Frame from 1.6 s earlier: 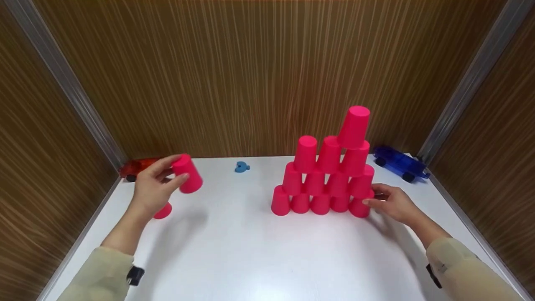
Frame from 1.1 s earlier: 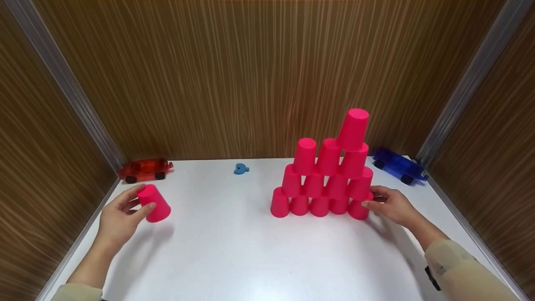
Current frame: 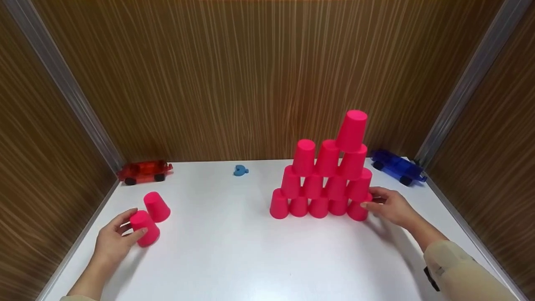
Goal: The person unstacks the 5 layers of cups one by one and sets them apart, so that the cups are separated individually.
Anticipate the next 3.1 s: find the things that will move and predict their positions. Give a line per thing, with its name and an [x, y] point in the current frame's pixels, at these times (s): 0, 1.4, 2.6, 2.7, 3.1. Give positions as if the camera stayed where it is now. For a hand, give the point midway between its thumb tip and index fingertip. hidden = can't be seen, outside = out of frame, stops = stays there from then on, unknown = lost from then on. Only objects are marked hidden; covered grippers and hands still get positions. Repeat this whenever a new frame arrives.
left hand: [147, 216] [144, 217] [142, 204] [146, 199] [187, 174]

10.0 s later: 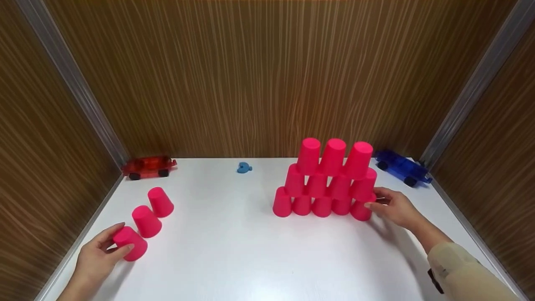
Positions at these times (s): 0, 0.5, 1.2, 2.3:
left hand: [134, 232] [135, 230] [130, 220] [258, 131]

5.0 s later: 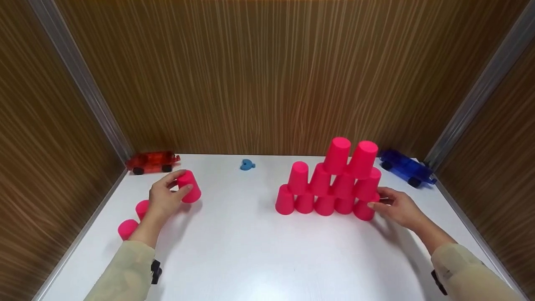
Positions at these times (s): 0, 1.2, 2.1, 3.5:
left hand: [192, 175] [192, 184] [191, 185] [272, 136]

